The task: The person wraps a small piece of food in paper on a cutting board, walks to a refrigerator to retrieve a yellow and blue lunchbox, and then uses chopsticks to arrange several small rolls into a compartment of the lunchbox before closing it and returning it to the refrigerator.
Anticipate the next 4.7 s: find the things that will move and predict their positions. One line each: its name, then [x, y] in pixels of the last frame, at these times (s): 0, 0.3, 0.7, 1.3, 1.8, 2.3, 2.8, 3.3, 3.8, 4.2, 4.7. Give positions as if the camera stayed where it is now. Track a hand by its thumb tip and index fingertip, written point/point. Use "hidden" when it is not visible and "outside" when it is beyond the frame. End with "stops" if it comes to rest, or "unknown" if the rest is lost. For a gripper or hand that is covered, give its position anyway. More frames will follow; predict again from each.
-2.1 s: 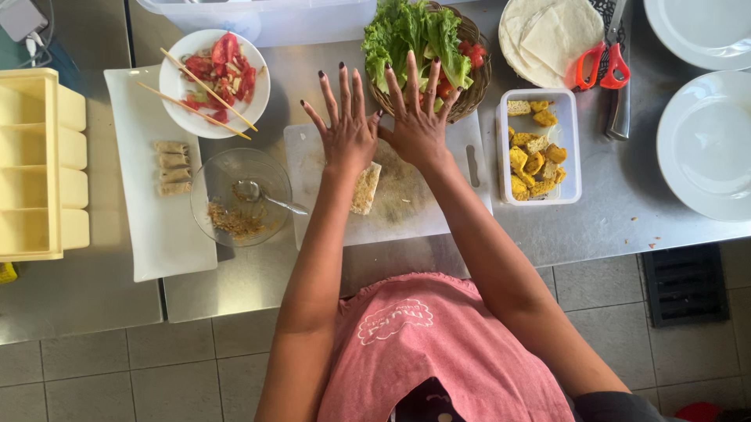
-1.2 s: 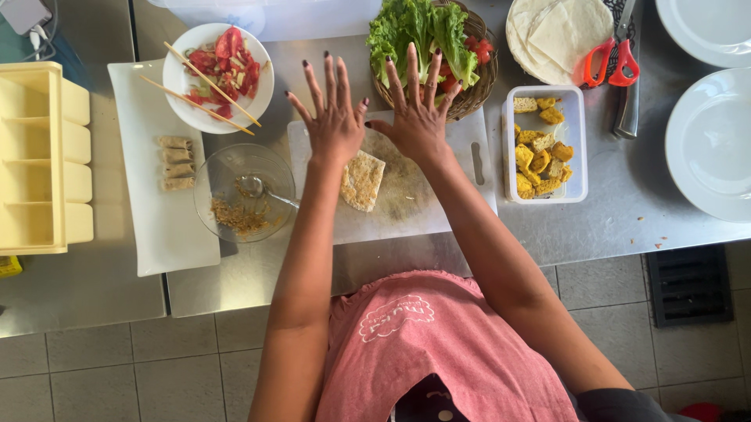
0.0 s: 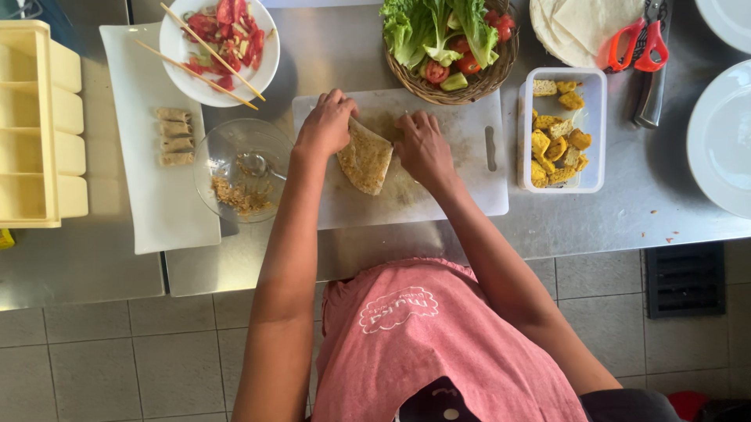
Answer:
small spring roll in a beige wrapper: [365, 157] [365, 160] [391, 156] [399, 150] [398, 147] [392, 151] [387, 143] [386, 150] [391, 159] [393, 157] [405, 147]
left hand: [337, 129]/[353, 116] [343, 129]/[350, 120] [376, 146]/[375, 135] [372, 150]/[366, 137] [373, 155]/[366, 139] [370, 159]/[352, 125] [364, 147]/[362, 113] [373, 139]/[386, 125] [379, 156]/[394, 132] [376, 164]/[389, 134] [376, 156]/[390, 126]
right hand: [397, 147]/[399, 126] [393, 152]/[396, 143] [412, 138]/[417, 136] [411, 154]/[417, 115] [423, 153]/[432, 126] [405, 138]/[405, 114] [401, 127]/[400, 118] [398, 143]/[397, 137] [408, 157]/[398, 144] [411, 158]/[404, 135] [394, 178]/[398, 143]

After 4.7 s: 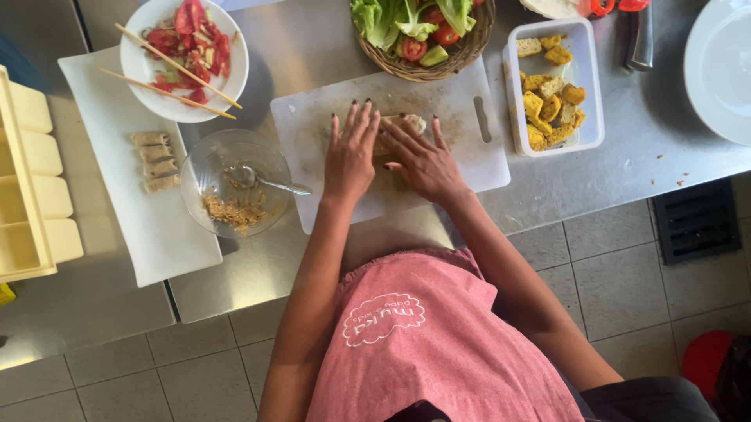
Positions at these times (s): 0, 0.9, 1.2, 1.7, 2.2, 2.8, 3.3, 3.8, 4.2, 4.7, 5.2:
small spring roll in a beige wrapper: [393, 129] [392, 151] [399, 154] [390, 146] [363, 119] [364, 124] stops
left hand: [365, 146]/[375, 111] [383, 138]/[380, 122] [387, 141]/[379, 125] [376, 137]/[368, 131] [340, 103]/[332, 96] [346, 93]/[342, 81] [341, 93]/[348, 91] [351, 95]/[349, 82] [346, 102]/[352, 82] [351, 108]/[354, 100] [356, 110]/[352, 100]
right hand: [388, 165]/[386, 128] [421, 121]/[425, 112] [416, 117]/[423, 103] [399, 117]/[404, 102] [358, 78]/[353, 65] [362, 86]/[363, 79] [367, 100]/[363, 94] [366, 93]/[365, 80] [368, 100]/[364, 93] [373, 109]/[366, 104] [375, 106]/[369, 97]

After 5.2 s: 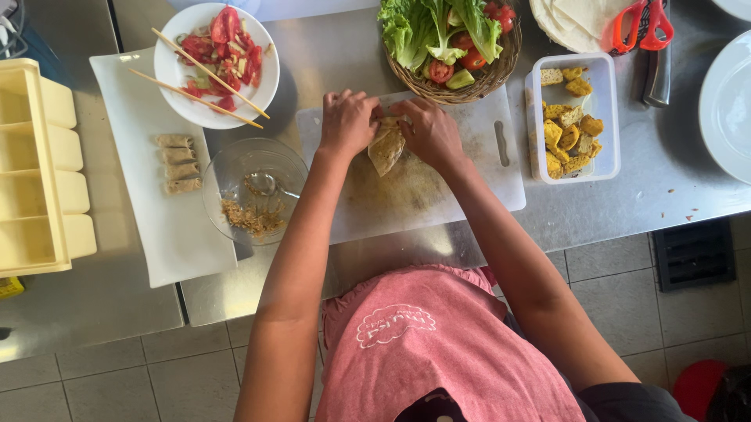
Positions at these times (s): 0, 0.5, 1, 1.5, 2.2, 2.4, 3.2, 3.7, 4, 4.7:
small spring roll in a beige wrapper: [386, 144] [385, 147] [387, 150] [384, 152] [382, 159] [382, 160] [377, 166] [376, 176] [376, 173] [357, 141]
left hand: [376, 125]/[373, 115] [372, 129]/[378, 111] [371, 140]/[373, 137] [375, 135]/[380, 128] [368, 149]/[375, 144] [372, 149]/[375, 148] [367, 156]/[375, 151] [361, 167]/[368, 158] [365, 165]/[369, 151] [322, 158]/[312, 133]
right hand: [399, 124]/[394, 115] [399, 130]/[395, 122] [407, 146]/[394, 138] [399, 140]/[400, 130] [397, 162]/[391, 152] [398, 162]/[394, 155] [389, 177]/[381, 163] [392, 191]/[375, 178] [385, 172]/[383, 160] [364, 148]/[364, 133]

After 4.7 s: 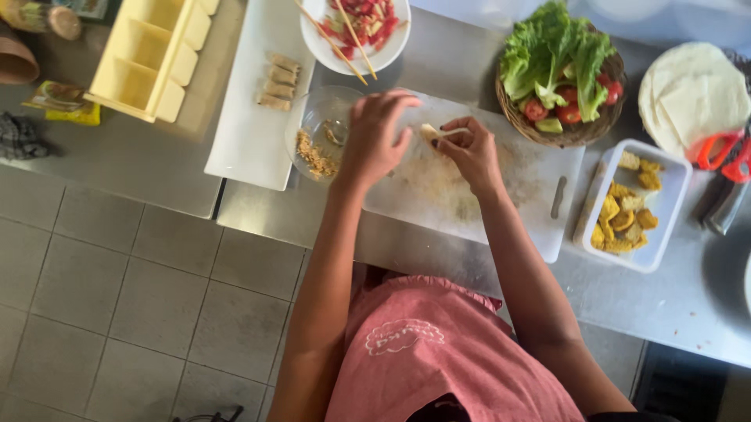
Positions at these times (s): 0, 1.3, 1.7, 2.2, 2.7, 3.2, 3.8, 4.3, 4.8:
small spring roll in a beige wrapper: [438, 134] [268, 120] [261, 115] [261, 115] [261, 115] hidden hidden hidden hidden
left hand: [407, 130]/[413, 103] [257, 150]/[268, 117] [222, 130]/[197, 86] outside outside outside outside outside outside
right hand: [439, 144]/[444, 132] [277, 119]/[278, 118] [260, 97]/[261, 63] outside outside outside outside outside outside

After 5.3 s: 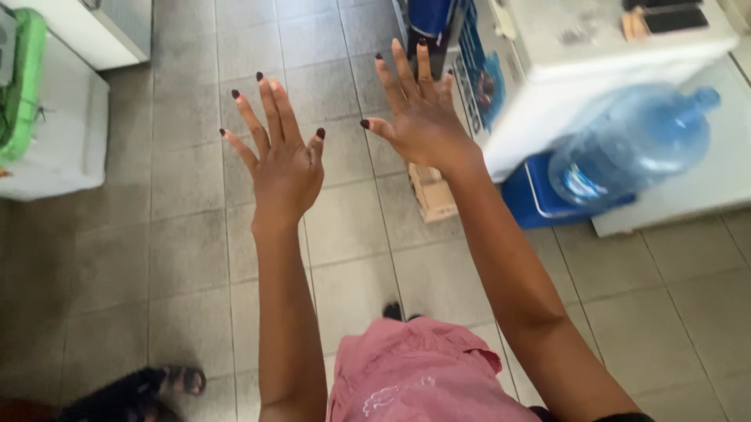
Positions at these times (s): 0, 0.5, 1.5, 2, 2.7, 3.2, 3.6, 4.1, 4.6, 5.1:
left hand: [320, 135]/[275, 85] outside outside outside outside outside outside outside outside outside
right hand: [370, 123]/[382, 62] outside outside outside outside outside outside outside outside outside

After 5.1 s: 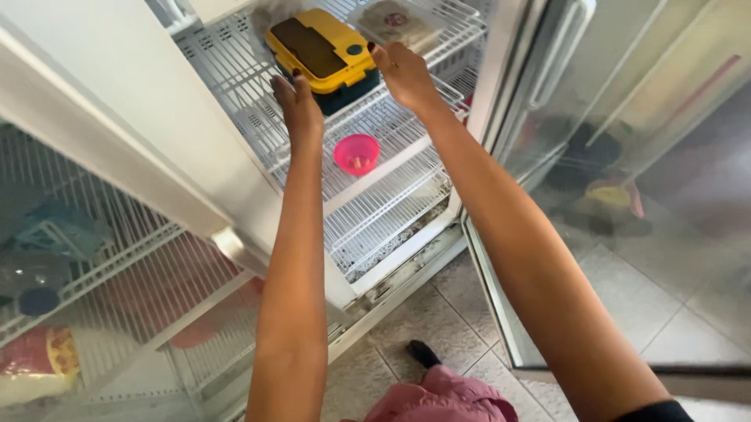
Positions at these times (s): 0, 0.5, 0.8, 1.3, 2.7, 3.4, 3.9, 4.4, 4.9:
glass refrigerator door: [628, 193] [628, 193] [628, 193] [628, 193] [592, 241] [412, 213] [381, 214] [381, 214] hidden
yellow and blue lunchbox: [322, 56] [317, 61] [316, 56] [366, 74] [431, 332] [207, 391] [198, 370] outside hidden
left hand: [300, 72]/[276, 70] [304, 68]/[283, 72] [297, 62]/[279, 61] [350, 96]/[303, 71] [410, 392]/[344, 313] outside/[123, 415] outside/[115, 418] outside unknown
right hand: [372, 50]/[383, 52] [339, 56]/[370, 53] [337, 48]/[366, 43] [402, 82]/[430, 54] outside/[729, 335] [336, 250]/[344, 230] [280, 241]/[289, 216] outside unknown

